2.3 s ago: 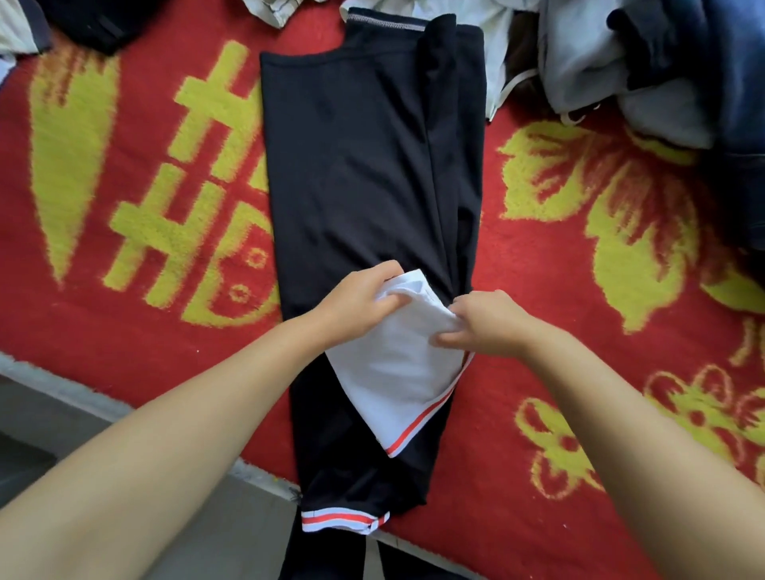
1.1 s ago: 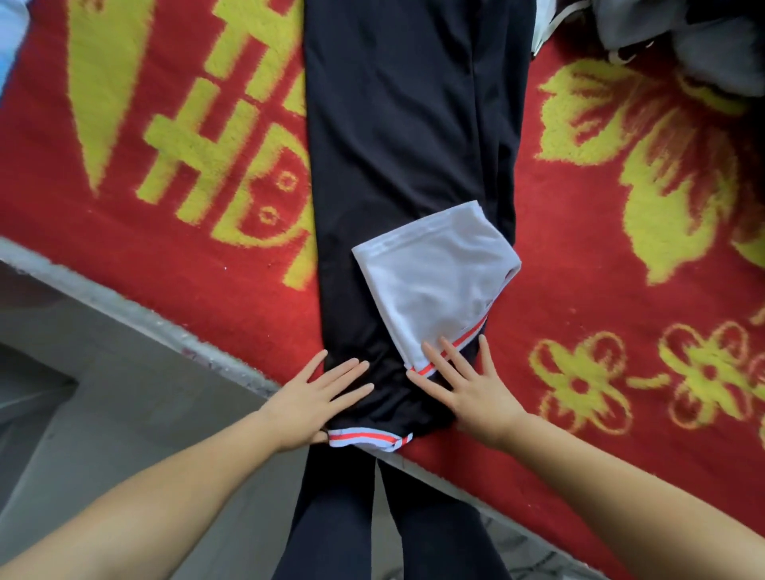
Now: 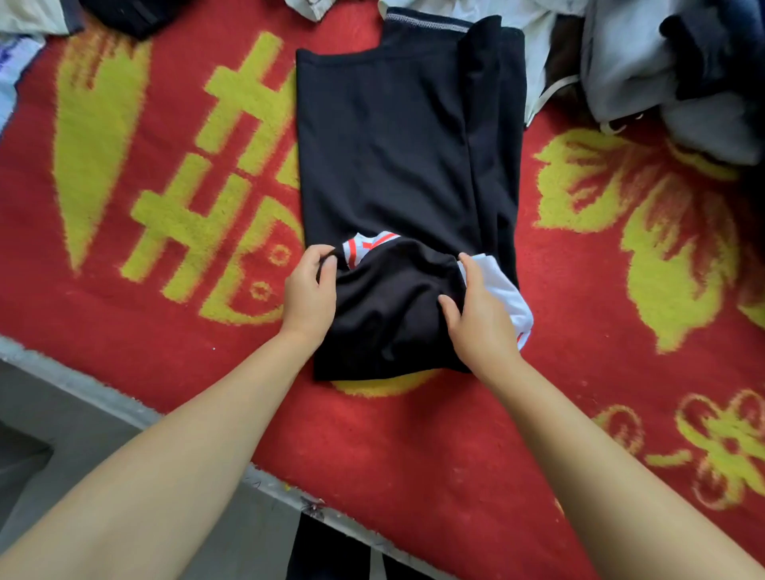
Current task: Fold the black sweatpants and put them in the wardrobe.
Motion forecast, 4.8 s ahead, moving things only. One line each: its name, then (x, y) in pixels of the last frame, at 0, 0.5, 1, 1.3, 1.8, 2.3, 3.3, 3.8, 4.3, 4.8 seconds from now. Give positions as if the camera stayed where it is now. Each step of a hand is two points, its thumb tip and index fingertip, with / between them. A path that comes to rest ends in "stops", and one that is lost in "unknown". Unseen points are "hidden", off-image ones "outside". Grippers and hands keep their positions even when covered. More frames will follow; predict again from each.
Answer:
black garment with white and red trim: (406, 209) (409, 209) (406, 201) (411, 299) (406, 330) (406, 328) (408, 297) (411, 290) (407, 281) (410, 265)
left hand: (327, 258)/(334, 254) (405, 348)/(397, 290) (339, 339)/(379, 304) (316, 456)/(372, 422) (326, 316)/(347, 313) (352, 376)/(349, 334) (315, 263)/(328, 270) (388, 283)/(379, 243) (389, 370)/(410, 301) (342, 300)/(392, 244)
right hand: (449, 288)/(470, 252) (419, 328)/(420, 282) (465, 355)/(424, 302) (479, 466)/(413, 428) (466, 345)/(453, 317) (449, 371)/(455, 331) (485, 257)/(471, 243) (453, 283)/(460, 250) (441, 378)/(423, 310) (478, 293)/(442, 244)

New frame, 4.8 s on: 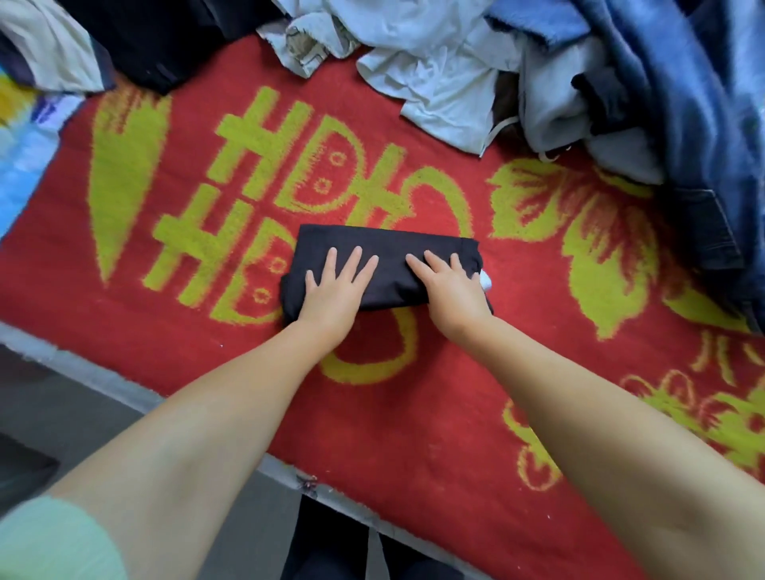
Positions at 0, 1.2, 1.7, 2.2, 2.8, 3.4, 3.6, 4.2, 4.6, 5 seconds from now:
black garment with white and red trim: (385, 268) outside outside outside outside outside outside outside stops
left hand: (329, 299)/(370, 251) outside outside outside outside outside outside outside outside outside
right hand: (442, 289)/(411, 249) outside outside outside outside outside outside outside outside outside

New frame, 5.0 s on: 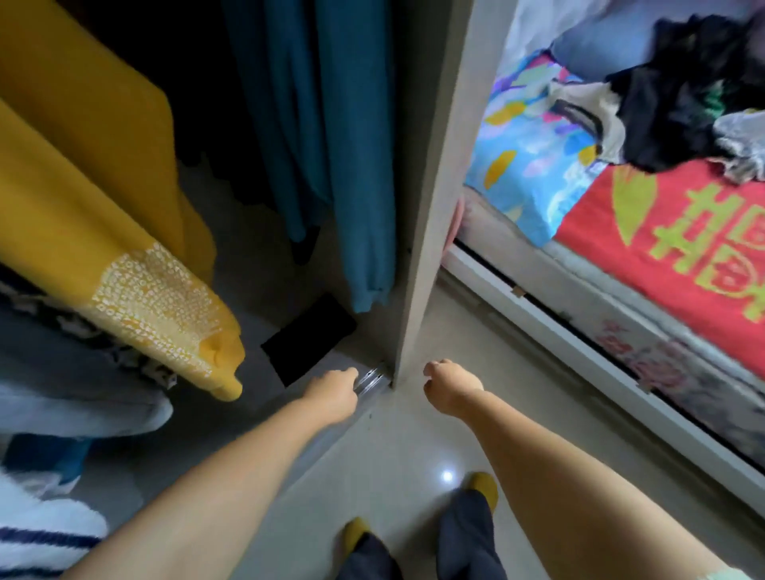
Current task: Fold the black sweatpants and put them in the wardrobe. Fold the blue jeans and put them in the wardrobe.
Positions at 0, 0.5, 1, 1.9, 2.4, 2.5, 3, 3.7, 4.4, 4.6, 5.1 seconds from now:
left hand: (342, 388)/(351, 378) (548, 387)/(545, 382) outside outside outside outside outside outside outside outside outside
right hand: (431, 378)/(427, 370) (666, 432)/(647, 421) outside outside outside outside outside outside outside outside outside

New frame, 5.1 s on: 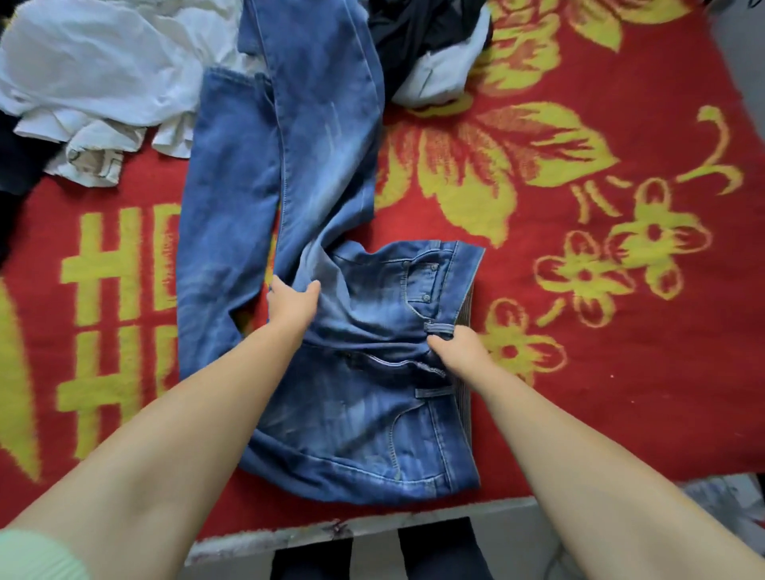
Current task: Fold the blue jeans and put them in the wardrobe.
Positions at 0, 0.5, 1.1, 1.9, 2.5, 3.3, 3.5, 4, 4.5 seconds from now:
blue jeans: (335, 299) (423, 269) (410, 297) (508, 282) (480, 318) (473, 349) (476, 350) (388, 403) (126, 476)
left hand: (316, 280)/(271, 272) (429, 318)/(412, 286) (496, 417)/(494, 406) (421, 321)/(432, 303) (330, 412)/(333, 406) (184, 396)/(187, 400) (136, 503)/(162, 448) (82, 461)/(56, 446) (2, 469)/(26, 490)
right hand: (428, 338)/(434, 346) (546, 266)/(539, 269) (487, 283)/(478, 279) (505, 329)/(499, 333) (441, 434)/(437, 423) (433, 485)/(431, 478) (426, 494)/(423, 477) (276, 416)/(255, 385) (152, 387)/(162, 386)

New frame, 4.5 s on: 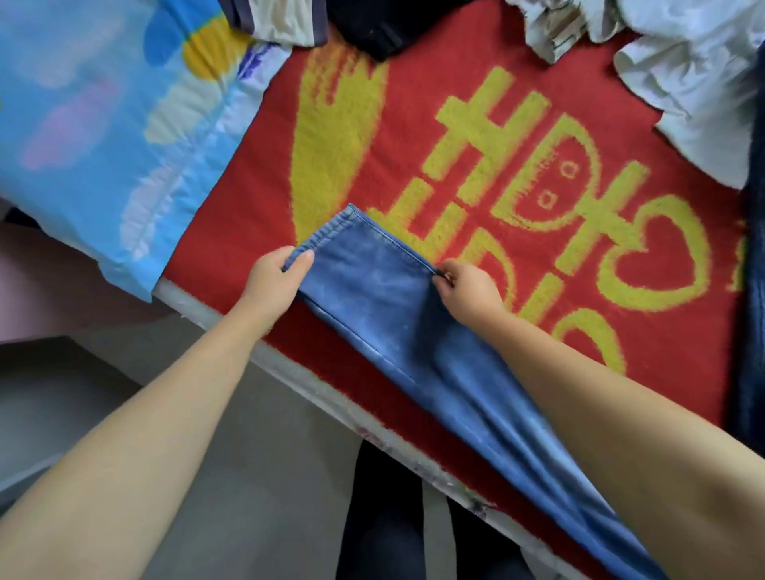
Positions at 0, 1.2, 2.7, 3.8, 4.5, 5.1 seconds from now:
blue jeans: (460, 371) (715, 472) (633, 417) (526, 341) (536, 352) (604, 419)
left hand: (311, 252)/(299, 278) (741, 352)/(749, 338) (637, 256)/(621, 252) (304, 206)/(287, 199) (338, 166)/(338, 112) (376, 218)/(388, 207)
right hand: (439, 276)/(439, 278) outside/(757, 403) (586, 383)/(581, 367) (530, 270)/(535, 225) (590, 277)/(597, 264) (669, 377)/(692, 372)

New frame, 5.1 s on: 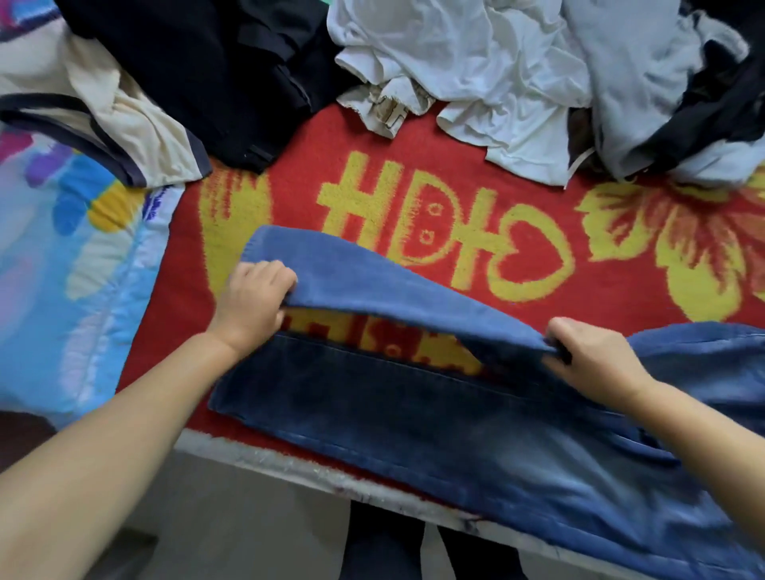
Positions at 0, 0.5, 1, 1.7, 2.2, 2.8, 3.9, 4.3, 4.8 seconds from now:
blue jeans: (502, 407) (486, 425) (524, 448) (637, 484) (602, 489) (625, 466) (584, 459) (534, 447) (489, 426)
left hand: (278, 302)/(285, 290) (230, 431)/(248, 420) (481, 398)/(478, 402) (607, 494)/(643, 493) (615, 545)/(596, 509) (611, 532)/(601, 482) (412, 435)/(401, 415) (302, 377)/(278, 384) (247, 348)/(240, 358)
right hand: (545, 353)/(555, 344) (482, 477)/(483, 474) (675, 413)/(638, 395) outside outside outside (622, 522)/(614, 497) (440, 458)/(441, 409) (395, 460)/(387, 422)

